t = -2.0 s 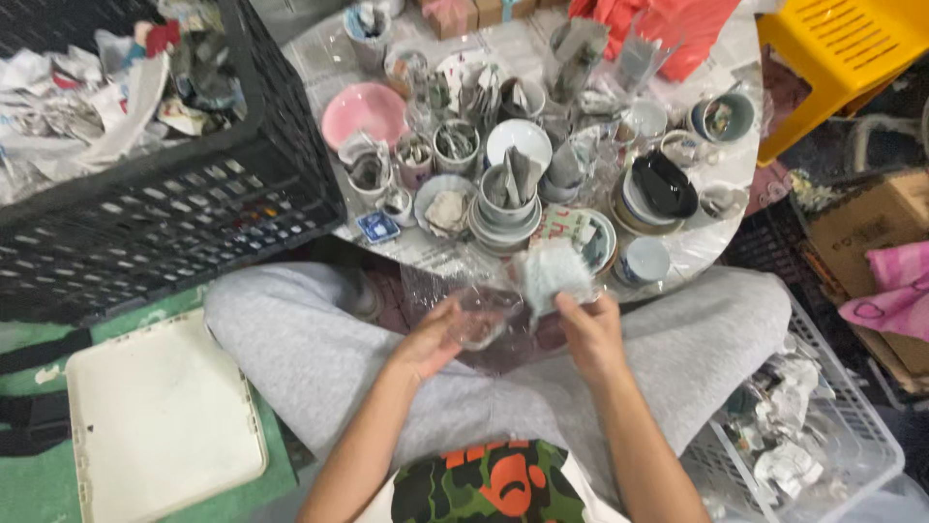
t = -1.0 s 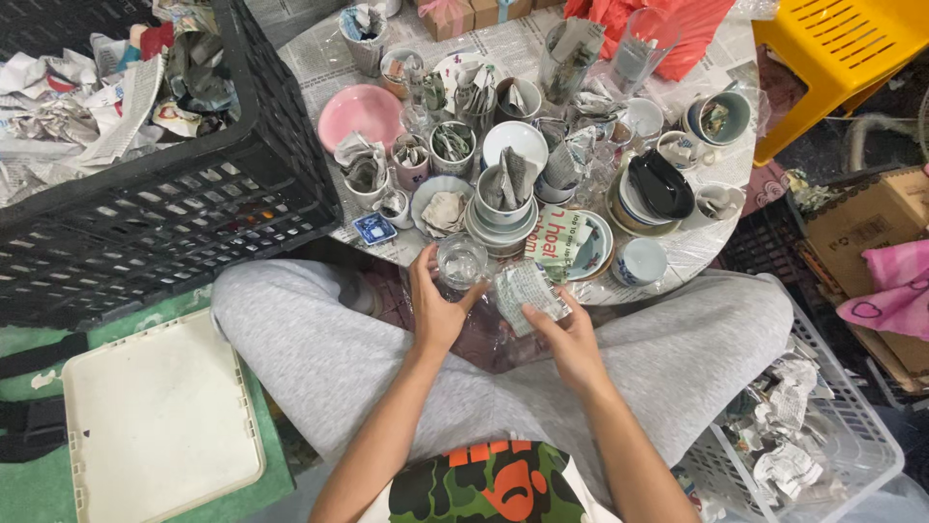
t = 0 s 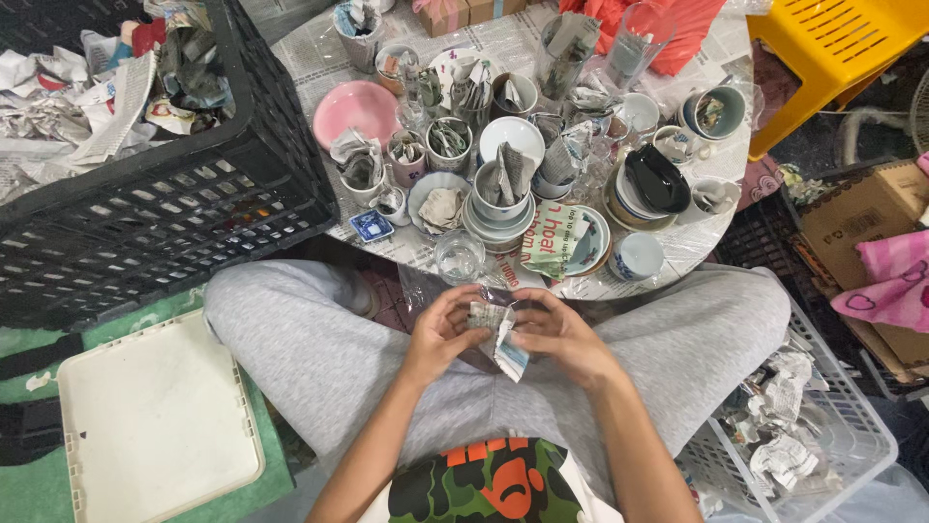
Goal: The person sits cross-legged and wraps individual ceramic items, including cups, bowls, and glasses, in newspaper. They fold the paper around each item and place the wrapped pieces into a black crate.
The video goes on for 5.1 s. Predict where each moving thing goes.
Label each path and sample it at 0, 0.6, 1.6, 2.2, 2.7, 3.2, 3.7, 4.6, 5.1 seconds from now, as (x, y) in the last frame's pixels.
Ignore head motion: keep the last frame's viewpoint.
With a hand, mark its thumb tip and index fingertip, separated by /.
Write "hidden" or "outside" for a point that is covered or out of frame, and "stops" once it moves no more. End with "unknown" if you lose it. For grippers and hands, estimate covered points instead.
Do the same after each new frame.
clear drinking glass: (460, 257) (460, 257) (460, 257) (460, 257) (460, 257) (460, 257) (463, 267) (396, 380) (402, 397)
newspaper sheet with blue headline and photo: (501, 331) (509, 314) (504, 306) (439, 350) (444, 342) (421, 382) (401, 383) (396, 393) (382, 392)
left hand: (486, 336)/(478, 287) (485, 325)/(481, 291) (442, 315)/(452, 290) (329, 310)/(396, 300) (399, 384)/(401, 357) (394, 422)/(361, 334) (365, 417)/(340, 330) (367, 424)/(338, 343) (347, 425)/(301, 347)
right hand: (517, 342)/(514, 297) (552, 297)/(559, 282) (573, 326)/(572, 318) (534, 349)/(516, 349) (465, 305)/(467, 290) (447, 282)/(464, 271) (471, 288)/(482, 280) (409, 426)/(425, 401) (399, 436)/(391, 378)

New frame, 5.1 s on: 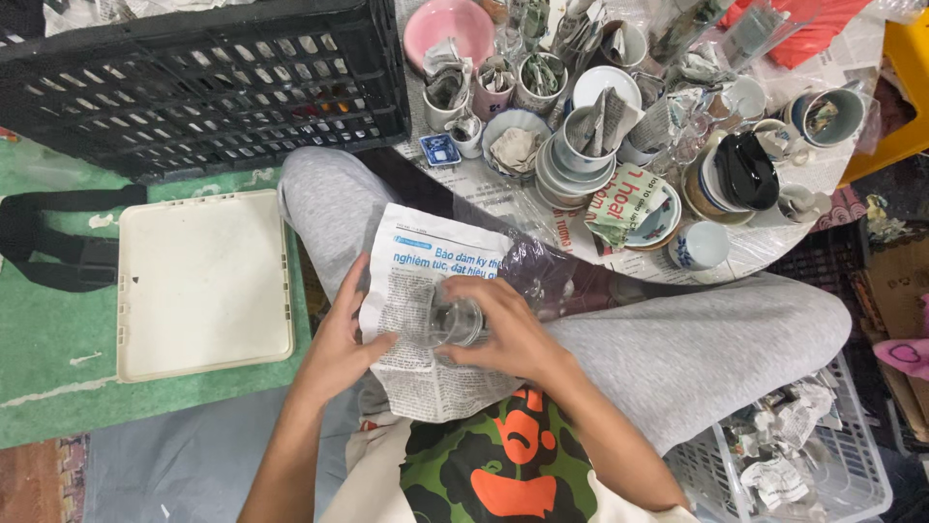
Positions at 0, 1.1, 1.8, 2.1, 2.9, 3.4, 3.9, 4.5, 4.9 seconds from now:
clear drinking glass: (457, 323) (437, 311) (462, 298) (462, 297) hidden hidden hidden hidden hidden
newspaper sheet with blue headline and photo: (434, 315) (447, 295) (468, 286) (472, 302) (479, 309) (497, 309) (501, 339) (498, 379) (501, 350)
left hand: (395, 337)/(366, 254) (415, 335)/(406, 323) (437, 329)/(433, 323) (444, 333)/(446, 312) (460, 327)/(464, 316) (485, 334)/(444, 270) (500, 399)/(492, 347) (506, 353)/(537, 332) (482, 315)/(516, 294)
right hand: (447, 358)/(450, 302) (498, 304)/(474, 262) (511, 303)/(504, 301) (508, 289)/(520, 264) (468, 354)/(484, 295) (521, 316)/(513, 297) (532, 318)/(500, 313) (521, 342)/(491, 340) (548, 319)/(492, 311)

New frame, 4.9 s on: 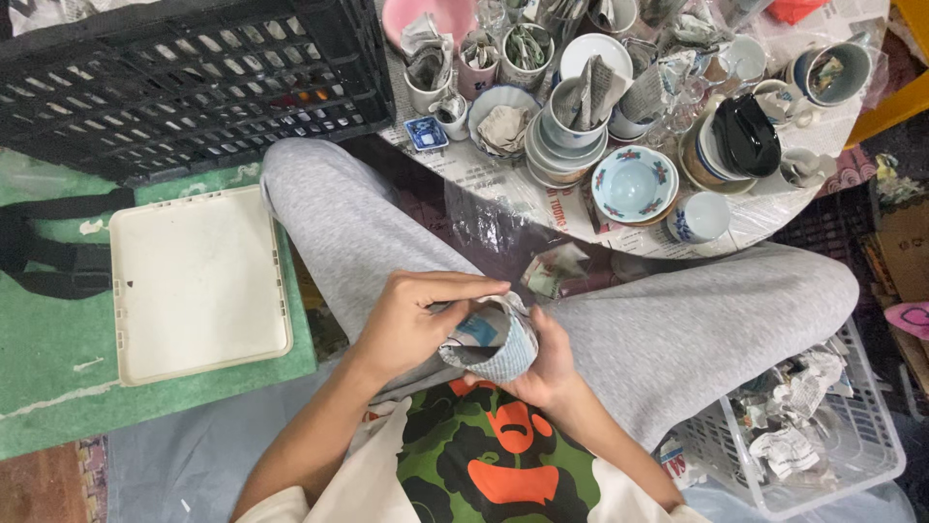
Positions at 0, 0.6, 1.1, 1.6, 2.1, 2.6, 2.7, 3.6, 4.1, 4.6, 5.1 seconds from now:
newspaper sheet with blue headline and photo: (489, 338) (498, 323) (496, 338) (498, 242) (499, 125) (482, 81) (484, 57) outside outside outside outside
left hand: (466, 304)/(499, 281) (514, 362)/(503, 308) (518, 367)/(535, 289) (528, 256)/(513, 191) (524, 112)/(507, 50) (518, 56)/outside (524, 44)/outside outside outside outside outside
right hand: (537, 303)/(480, 297) (527, 299)/(488, 294) (521, 299)/(480, 307) (506, 276)/(519, 213) (482, 171)/(514, 94) (545, 58)/(503, 44) (540, 43)/(500, 24) outside (420, 103)/(400, 93) (438, 68)/(415, 67) (416, 98)/(412, 91)

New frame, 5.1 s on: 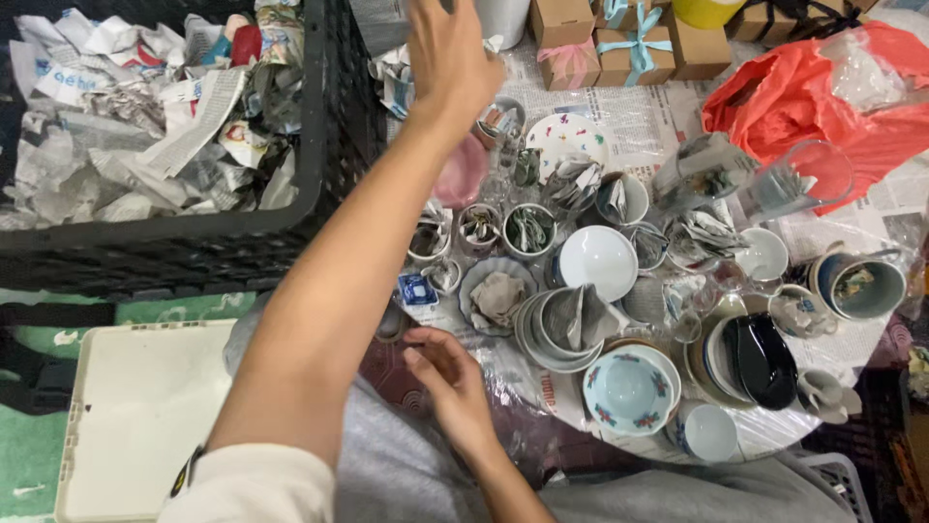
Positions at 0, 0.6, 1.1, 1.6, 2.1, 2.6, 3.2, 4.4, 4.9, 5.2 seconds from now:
crumpled newspaper sheet with blue lettering: (428, 232) (429, 226) (435, 212) (481, 347) (523, 419) (533, 400) (503, 394) (507, 489) (468, 432) (421, 468)
left hand: (488, 56)/outside (452, 259)/(380, 210) (423, 229)/(407, 203) (452, 393)/(472, 339) (485, 480)/(488, 418) (459, 443)/(484, 420) (482, 450)/(483, 427) outside/(494, 468) (367, 495)/(374, 472) (337, 516)/(333, 463)
right hand: (410, 359)/(410, 339) (406, 387)/(421, 356) (410, 391)/(424, 359) (515, 432)/(524, 407) (581, 495)/(595, 470) (584, 481)/(596, 468) (591, 518)/(571, 495) outside/(528, 483) (571, 514)/(590, 485) (483, 499)/(523, 449)

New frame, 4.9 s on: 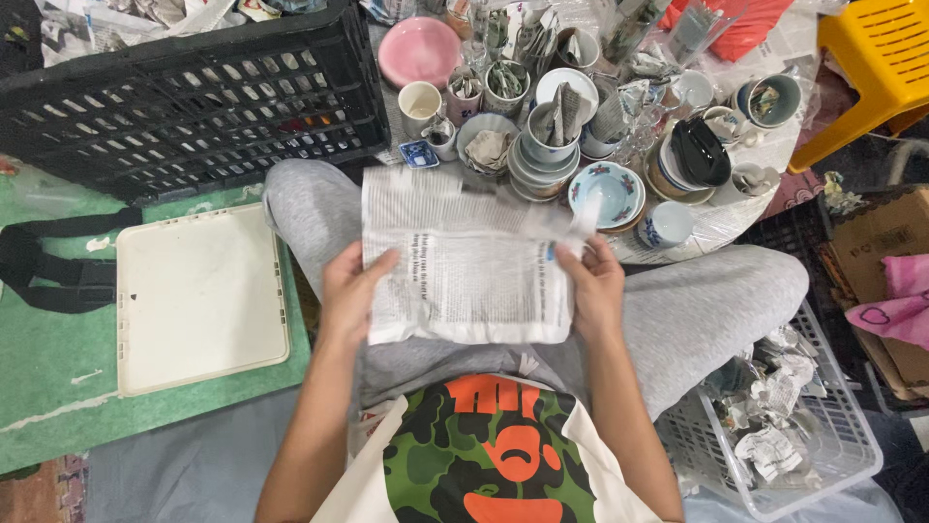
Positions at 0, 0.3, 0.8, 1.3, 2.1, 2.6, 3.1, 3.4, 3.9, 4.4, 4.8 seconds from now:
crumpled newspaper sheet with blue lettering: (464, 261) (426, 295) (388, 291) (382, 286) (387, 290) (367, 315) (373, 309) (377, 311) (398, 294) (422, 282) (425, 288)
cream ceramic cup: (420, 105) (420, 105) (420, 105) (417, 95) (398, 160) (385, 295) (381, 296) (396, 292) (397, 293) (411, 280) (409, 282)
left hand: (394, 259)/(396, 249) (371, 287)/(361, 247) (335, 271)/(338, 268) (331, 268)/(337, 272) (337, 264)/(340, 273) (331, 275)/(334, 282) (346, 305)/(342, 291) (339, 310)/(336, 299) (333, 305)/(351, 281) (396, 334)/(380, 279) (401, 332)/(387, 300)
right hand: (556, 253)/(567, 235) (486, 263)/(513, 205) (425, 160)/(417, 130) (406, 143)/(411, 129) (387, 210)/(387, 198) (389, 334)/(376, 307) (377, 335)/(358, 276) (384, 317)/(393, 226) (386, 308)/(399, 228) (397, 308)/(397, 239) (401, 311)/(393, 250)

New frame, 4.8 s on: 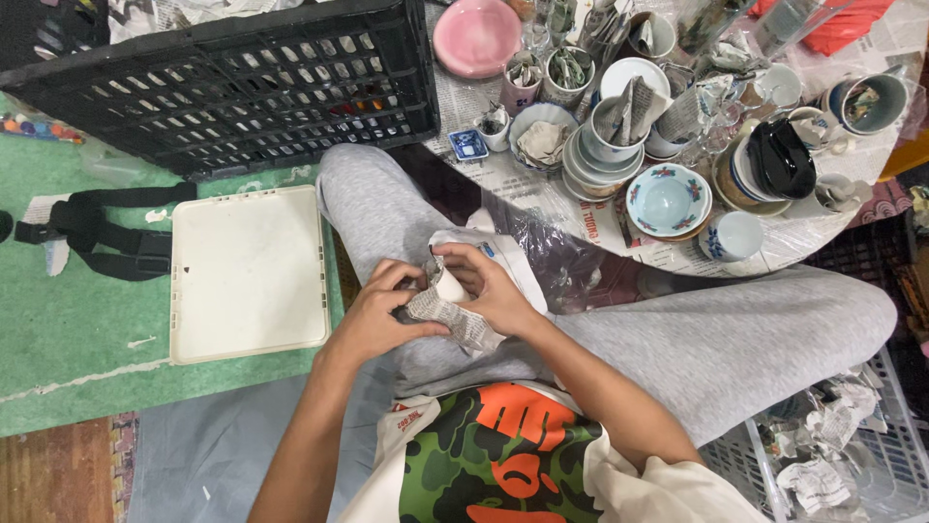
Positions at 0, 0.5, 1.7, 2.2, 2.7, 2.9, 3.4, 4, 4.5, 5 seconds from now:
crumpled newspaper sheet with blue lettering: (467, 293) (465, 290) (411, 298) (442, 308) (452, 310) (455, 307) (463, 307) (450, 310) (435, 314) (435, 309)
left hand: (441, 337)/(428, 302) (446, 340)/(437, 303) (428, 306)/(399, 278) (434, 300)/(406, 281) (445, 300)/(435, 278) (447, 297)/(445, 263) (452, 300)/(457, 264) (441, 305)/(453, 281) (438, 311)/(448, 296) (414, 314)/(414, 295)
right hand: (442, 316)/(436, 251) (436, 312)/(436, 262) (426, 315)/(419, 301) (462, 298)/(449, 284) (463, 300)/(456, 277) (488, 315)/(474, 275) (480, 287)/(473, 250) (459, 289)/(455, 268) (457, 324)/(460, 302) (457, 320)/(457, 311)

